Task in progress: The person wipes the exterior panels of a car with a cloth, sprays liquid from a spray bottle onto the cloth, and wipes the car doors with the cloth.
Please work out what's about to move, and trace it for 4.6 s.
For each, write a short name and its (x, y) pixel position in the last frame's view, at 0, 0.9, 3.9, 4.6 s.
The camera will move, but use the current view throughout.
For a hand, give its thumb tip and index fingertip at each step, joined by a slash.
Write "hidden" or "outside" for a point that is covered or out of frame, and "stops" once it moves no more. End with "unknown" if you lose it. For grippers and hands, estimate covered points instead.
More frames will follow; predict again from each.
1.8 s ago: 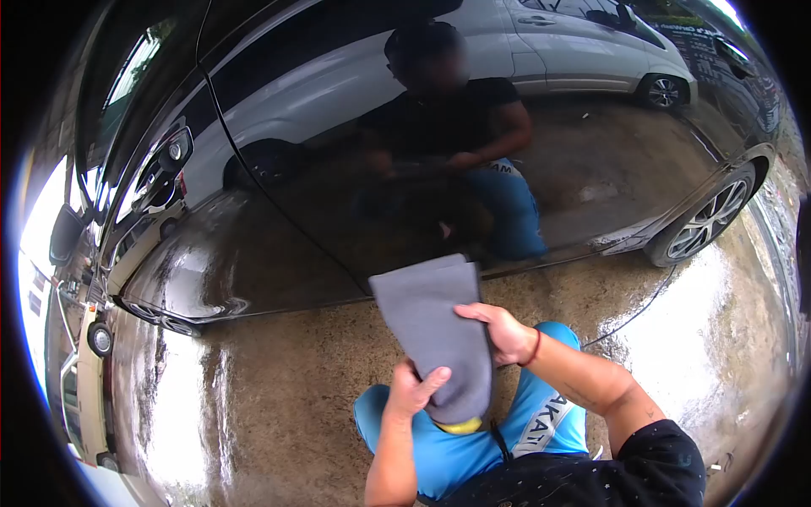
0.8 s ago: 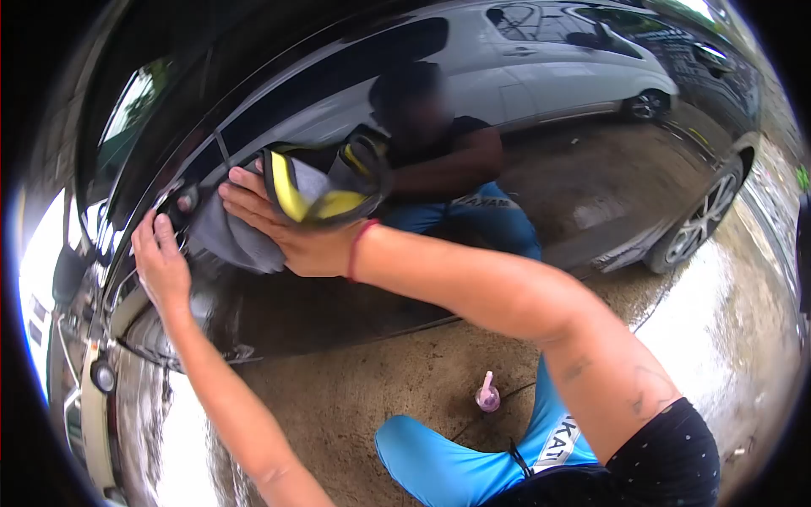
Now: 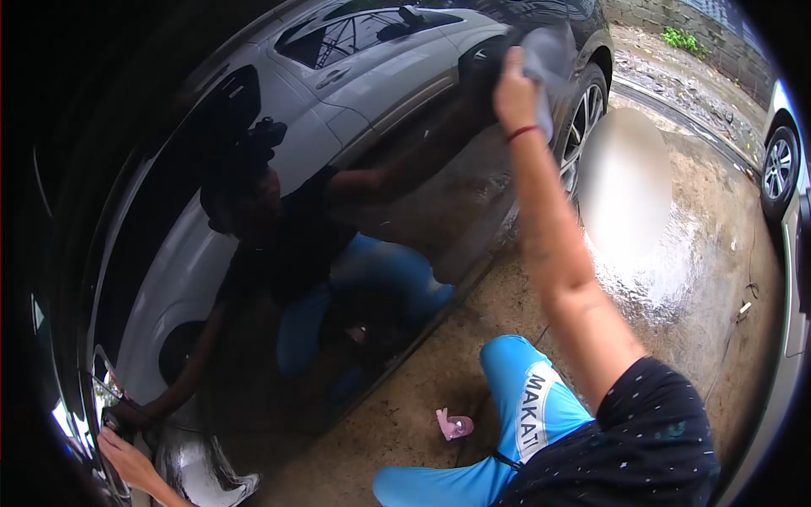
gray and yellow microfiber cloth: (545, 70) (564, 113) hidden (421, 309)
left hand: (106, 427)/(100, 428) (113, 443)/(112, 446) unknown
right hand: (494, 49)/(483, 62) (527, 115)/(534, 100) unknown

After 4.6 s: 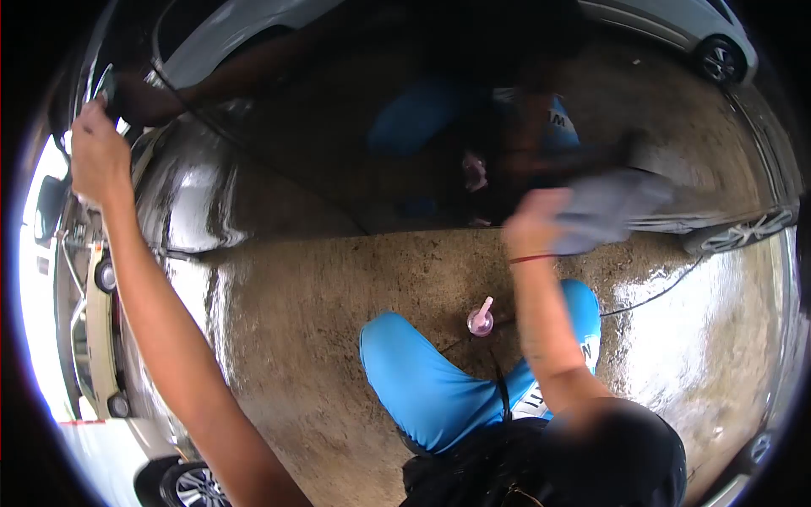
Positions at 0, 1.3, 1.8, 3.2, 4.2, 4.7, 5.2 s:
gray and yellow microfiber cloth: (598, 209) hidden hidden (327, 69) hidden hidden hidden
left hand: (91, 105)/(95, 103) (76, 109)/(80, 125) (77, 110)/(81, 125) (83, 114)/(85, 135) (78, 110)/(81, 124) (71, 113)/(74, 128) (72, 116)/(77, 129)

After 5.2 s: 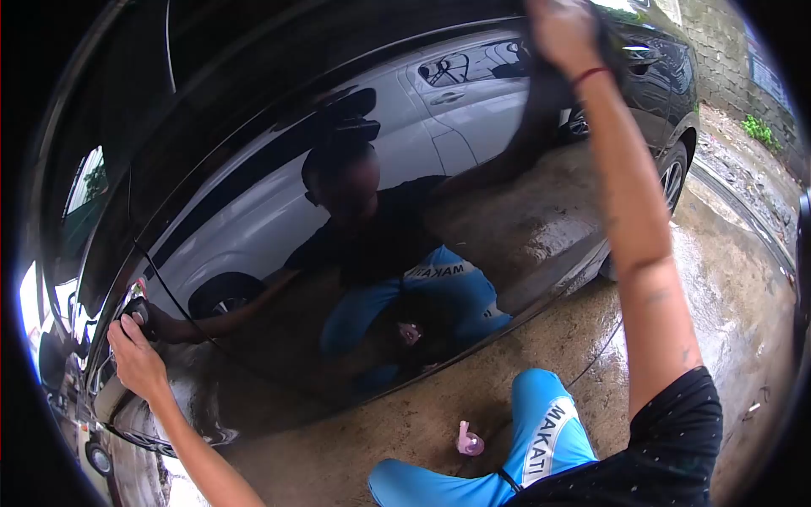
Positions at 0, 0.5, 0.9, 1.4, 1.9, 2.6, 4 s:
gray and yellow microfiber cloth: (580, 32) (488, 178) (487, 296) (549, 309) (396, 396) (322, 365) (481, 200)
pink spray bottle: (469, 442) (469, 442) (469, 442) (469, 442) (469, 442) (469, 442) (444, 459)
left hand: (126, 312)/(123, 321) (123, 325)/(114, 320) (123, 318)/(113, 311) (128, 338)/(119, 333) (118, 333)/(110, 324) (142, 323)/(136, 330) (440, 454)/(437, 453)
right hand: outside (482, 189)/(467, 143) (477, 315)/(474, 279) (524, 306)/(545, 293) (372, 407)/(373, 381) (337, 382)/(290, 368) (432, 152)/(452, 125)

